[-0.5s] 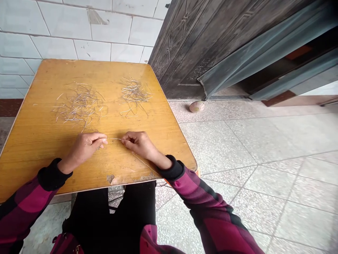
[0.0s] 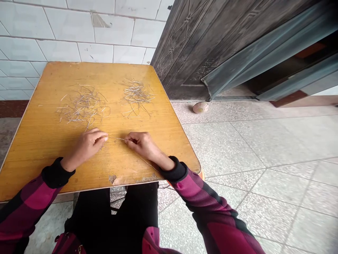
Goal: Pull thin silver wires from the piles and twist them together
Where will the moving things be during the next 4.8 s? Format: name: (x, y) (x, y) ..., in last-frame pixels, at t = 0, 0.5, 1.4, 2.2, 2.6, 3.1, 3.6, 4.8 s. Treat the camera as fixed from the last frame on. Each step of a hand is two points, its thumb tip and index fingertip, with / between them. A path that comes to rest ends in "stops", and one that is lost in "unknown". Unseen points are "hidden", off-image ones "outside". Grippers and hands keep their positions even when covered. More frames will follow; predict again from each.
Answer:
thin silver wire: (131, 149) (131, 143) (129, 138) (123, 146) (114, 149) (111, 150) (110, 152) (112, 148)
left hand: (106, 137)/(108, 138) (110, 140)/(110, 146) (121, 131)/(121, 136) (120, 130)/(121, 134) (120, 130)/(121, 134) (121, 131)/(121, 135) (122, 134)/(122, 140) (107, 159)/(115, 153)
right hand: (127, 141)/(127, 145) (128, 139)/(126, 143) (132, 138)/(128, 138) (124, 158)/(120, 147) (116, 161)/(112, 154) (118, 158)/(113, 160) (117, 155)/(110, 156) (118, 157)/(113, 155)

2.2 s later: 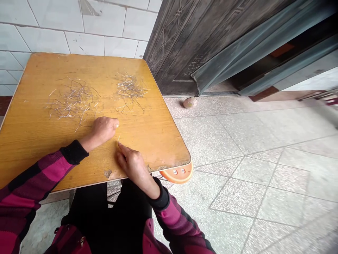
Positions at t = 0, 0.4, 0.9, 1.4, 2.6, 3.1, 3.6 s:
thin silver wire: (117, 142) (109, 145) (105, 146) (105, 148) (106, 144) stops
left hand: (114, 125)/(116, 129) (114, 125)/(115, 130) (115, 127)/(115, 131) (116, 129)/(116, 135) (102, 155)/(109, 149) (98, 158)/(108, 152) (97, 158)/(108, 154)
right hand: (119, 153)/(115, 143) (111, 156)/(107, 149) (113, 153)/(108, 155) (112, 150)/(105, 152) (113, 153)/(108, 151) (122, 151)/(124, 153) (121, 146)/(122, 148)

